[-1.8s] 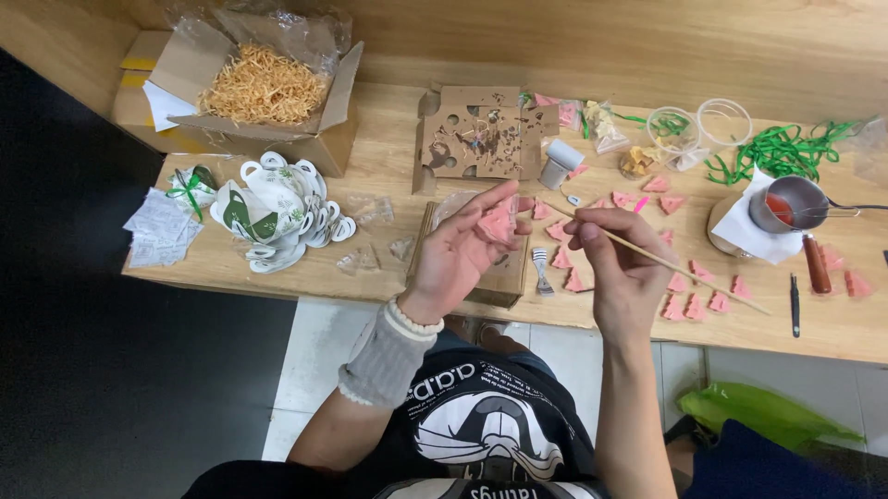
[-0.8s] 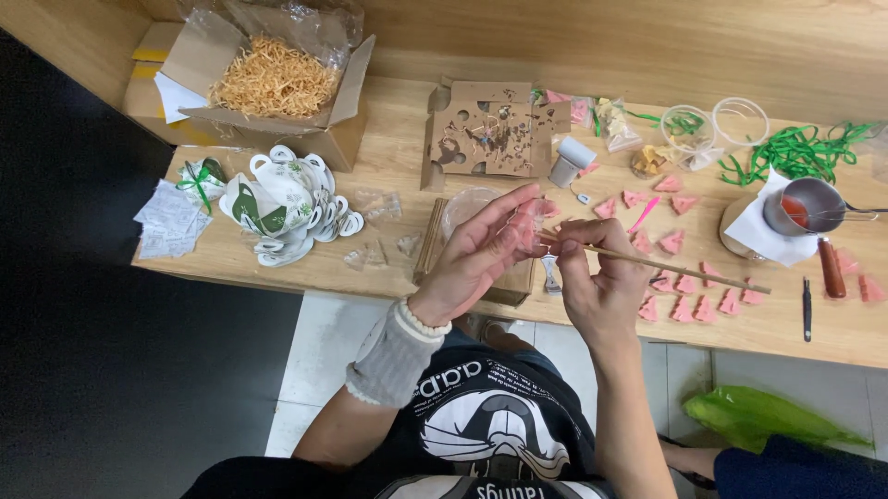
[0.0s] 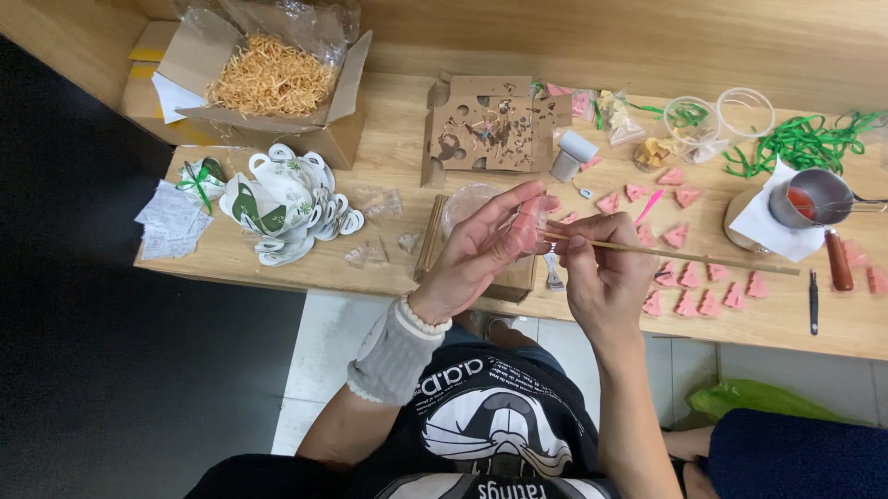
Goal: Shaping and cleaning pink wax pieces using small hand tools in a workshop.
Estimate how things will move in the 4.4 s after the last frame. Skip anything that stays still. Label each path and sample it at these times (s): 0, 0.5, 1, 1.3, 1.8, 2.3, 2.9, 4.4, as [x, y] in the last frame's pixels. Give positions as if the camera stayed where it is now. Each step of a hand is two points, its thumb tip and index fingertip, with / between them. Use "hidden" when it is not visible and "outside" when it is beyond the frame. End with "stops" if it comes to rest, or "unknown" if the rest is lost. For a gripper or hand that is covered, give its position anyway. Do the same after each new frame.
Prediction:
pink tree-shaped wax piece in clear mold: [529, 225] [528, 222] [526, 222] [522, 220] [520, 217] [516, 216] [510, 217] [502, 228]
long wooden skewer: [669, 254] [674, 258] [671, 257] [660, 259] [658, 268] [653, 276] [645, 273] [637, 253]
left hand: [522, 238]/[538, 185] [521, 234]/[536, 181] [519, 235]/[536, 184] [516, 235]/[530, 179] [512, 228]/[527, 175] [507, 235]/[524, 172] [500, 231]/[517, 168] [511, 247]/[510, 208]
right hand: [578, 231]/[576, 240] [582, 222]/[584, 228] [577, 225]/[577, 232] [571, 228]/[571, 235] [567, 231]/[569, 235] [563, 235]/[565, 244] [562, 232]/[565, 238] [557, 225]/[558, 234]

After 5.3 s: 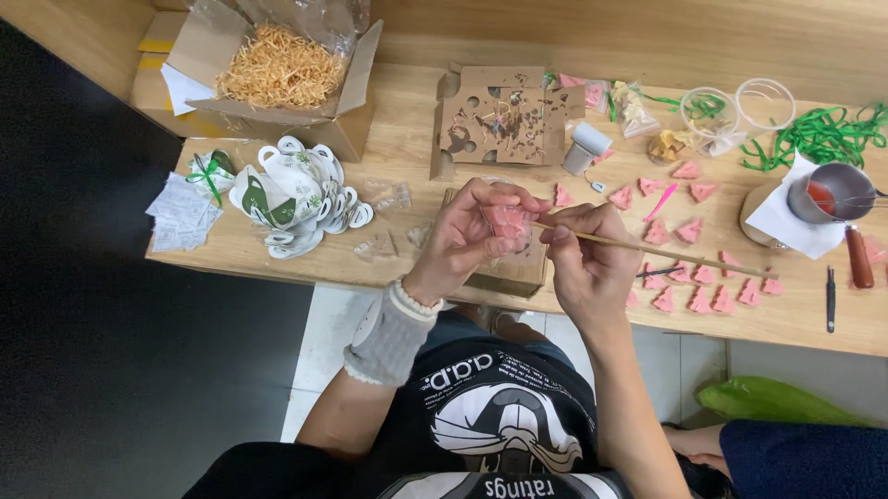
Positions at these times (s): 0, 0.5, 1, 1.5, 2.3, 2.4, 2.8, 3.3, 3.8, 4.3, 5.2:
long wooden skewer: [655, 251] [645, 254] [649, 246] [642, 254] [637, 253] [641, 255] [642, 245] [622, 251] [663, 252] [637, 229] [633, 237]
left hand: [512, 244]/[510, 205] [508, 245]/[506, 206] [510, 237]/[513, 201] [514, 231]/[514, 202] [510, 232]/[505, 212] [508, 231]/[491, 219] [510, 236]/[505, 211] [517, 243]/[516, 201] [527, 259]/[523, 198] stops
right hand: [562, 224]/[567, 235] [549, 231]/[551, 240] [551, 228]/[555, 237] [552, 230]/[554, 236] [550, 227]/[551, 233] [547, 224]/[551, 229] [552, 227]/[551, 232] [548, 222]/[551, 221] [564, 217]/[565, 216] [548, 215]/[553, 222] [551, 208]/[555, 216]

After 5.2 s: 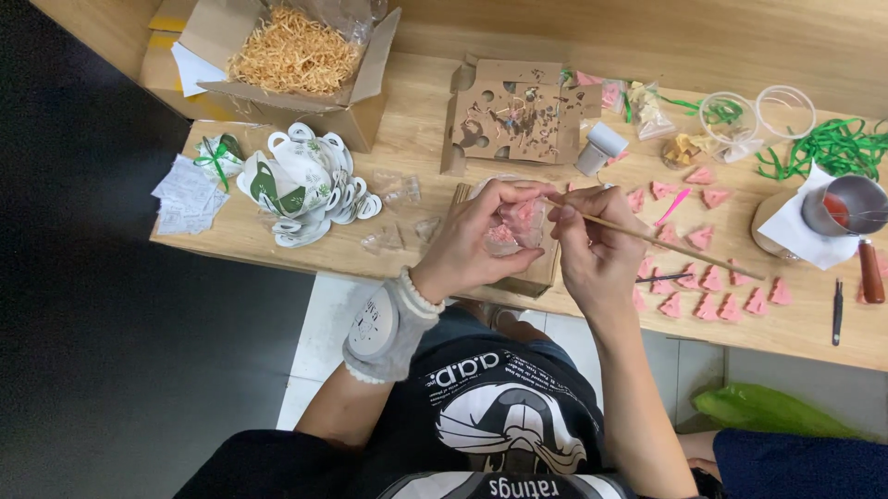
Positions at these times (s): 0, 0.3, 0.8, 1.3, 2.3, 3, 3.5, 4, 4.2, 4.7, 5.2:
pink tree-shaped wax piece in clear mold: [520, 216] [518, 215] [520, 214] [518, 212] [518, 213] [515, 210] [502, 194] [525, 209] [522, 210] [514, 213] [513, 216]
long wooden skewer: [653, 238] [657, 238] [656, 244] [667, 234] [660, 242] [645, 259] [690, 246] [582, 239] [577, 228] stops
flat metal wick holder tool: [575, 262] [575, 262] [575, 262] [575, 262] [575, 262] [575, 262] [575, 262] [575, 262] [575, 262] [596, 260] [558, 204]
left hand: [541, 254]/[535, 193] [540, 254]/[532, 194] [539, 254]/[526, 199] [541, 249]/[528, 192] [539, 250]/[523, 193] [538, 248]/[515, 193] [522, 225]/[516, 164] [534, 238]/[537, 190] [528, 241]/[536, 182] [526, 251]/[521, 177] [526, 245]/[515, 157]
right hand: [569, 205]/[573, 214] [565, 210]/[568, 223] [562, 211]/[563, 217] [568, 210]/[573, 222] [555, 219]/[559, 225] [553, 227]/[559, 231] [584, 223]/[586, 230] [585, 254]/[592, 282] [580, 256]/[592, 277] [605, 270]/[611, 283] [590, 215]/[597, 237]

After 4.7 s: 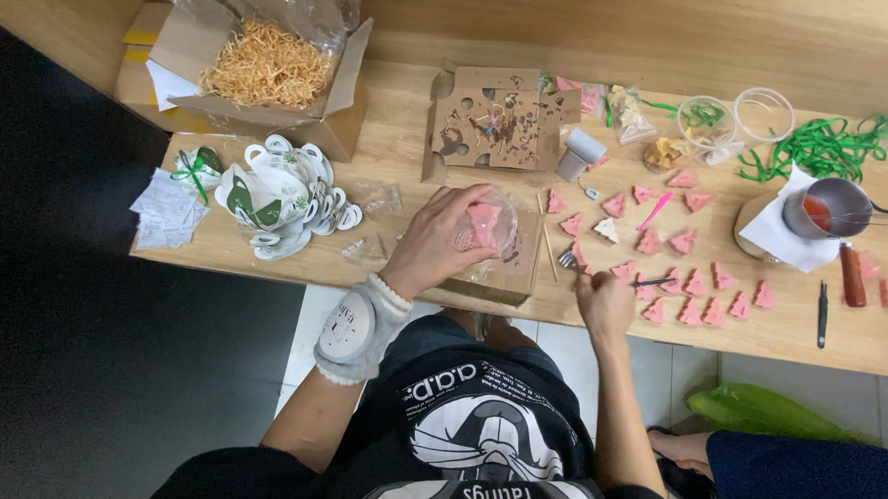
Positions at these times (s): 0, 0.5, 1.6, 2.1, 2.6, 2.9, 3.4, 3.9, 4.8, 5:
pink tree-shaped wax piece in clear mold: [483, 222] [482, 224] [486, 219] [481, 218] [453, 198] [454, 219] [468, 218] [481, 190] [508, 193] [502, 195]
flat metal wick holder tool: [574, 265] [522, 212] [507, 213] [513, 210] [556, 199] [525, 260] [514, 260] stops
left hand: [496, 259]/[488, 186] [497, 252]/[481, 166] [500, 247]/[480, 165] [495, 241]/[477, 166] [443, 196]/[448, 175] [414, 189]/[466, 209] [436, 175]/[482, 205] [481, 179]/[487, 178] [493, 178]/[497, 170] [488, 180]/[496, 175]
right hand: [585, 273]/[592, 287] [558, 222]/[566, 244] [575, 210]/[572, 228] [566, 213]/[564, 233] [595, 222]/[587, 247] [542, 257]/[539, 285] [481, 210]/[474, 194] [495, 190]/[495, 177] [517, 196]/[513, 187] [517, 200]/[513, 191]

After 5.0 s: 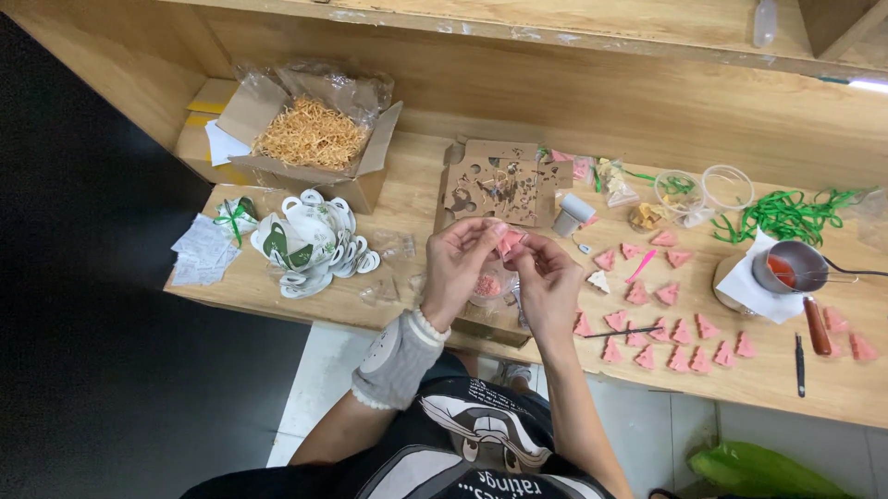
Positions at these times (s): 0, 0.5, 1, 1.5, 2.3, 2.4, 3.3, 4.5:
pink tree-shaped wax piece in clear mold: [508, 243] [497, 268] [502, 270] [501, 265] [511, 261] [510, 263] [497, 256] [505, 262]
left hand: [497, 229]/[504, 225] [497, 246]/[499, 245] [498, 253]/[507, 254] [500, 247]/[507, 270] [505, 245]/[519, 246] [506, 256]/[520, 251] [491, 265]/[500, 231] [500, 262]/[513, 244]
right hand: [521, 247]/[517, 240] [506, 268]/[507, 257] [513, 265]/[520, 267] [503, 281]/[513, 281] [519, 255]/[516, 238] [519, 256]/[520, 241] [513, 261]/[526, 252] [521, 264]/[526, 266]

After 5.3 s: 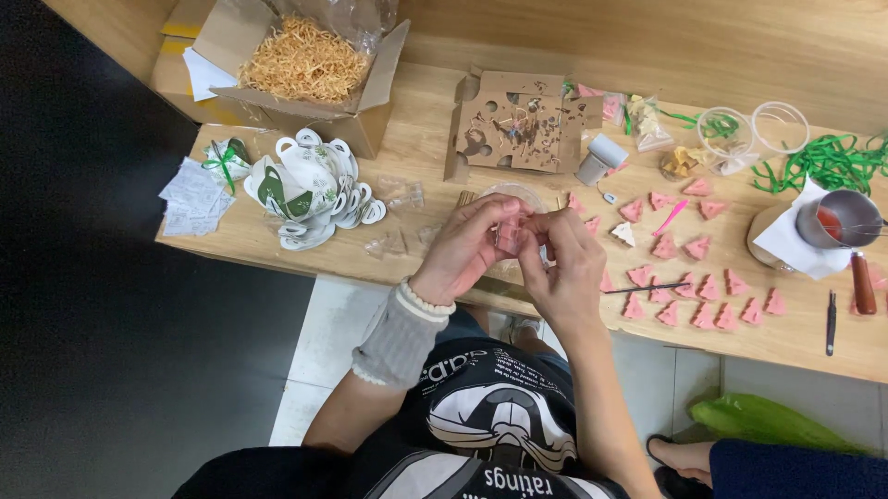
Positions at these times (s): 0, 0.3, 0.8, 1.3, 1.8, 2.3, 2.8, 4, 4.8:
pink tree-shaped wax piece in clear mold: [511, 233] [511, 224] [512, 210] [522, 203] [497, 213] [522, 224] [516, 224] [513, 205] [519, 204]
left hand: [506, 206]/[525, 211] [502, 196]/[527, 202] [508, 184]/[512, 204] [516, 178]/[520, 202] [487, 164]/[500, 191] [524, 215]/[530, 210] [508, 214]/[512, 207] [504, 202]/[500, 197] [519, 224]/[516, 181]
right hand: [523, 232]/[529, 230] [532, 230]/[538, 229] [506, 227]/[515, 227] [518, 222]/[524, 233] [533, 210]/[538, 203] [541, 213]/[535, 205] [531, 212]/[528, 205] [523, 217]/[529, 215] [528, 222]/[530, 227]

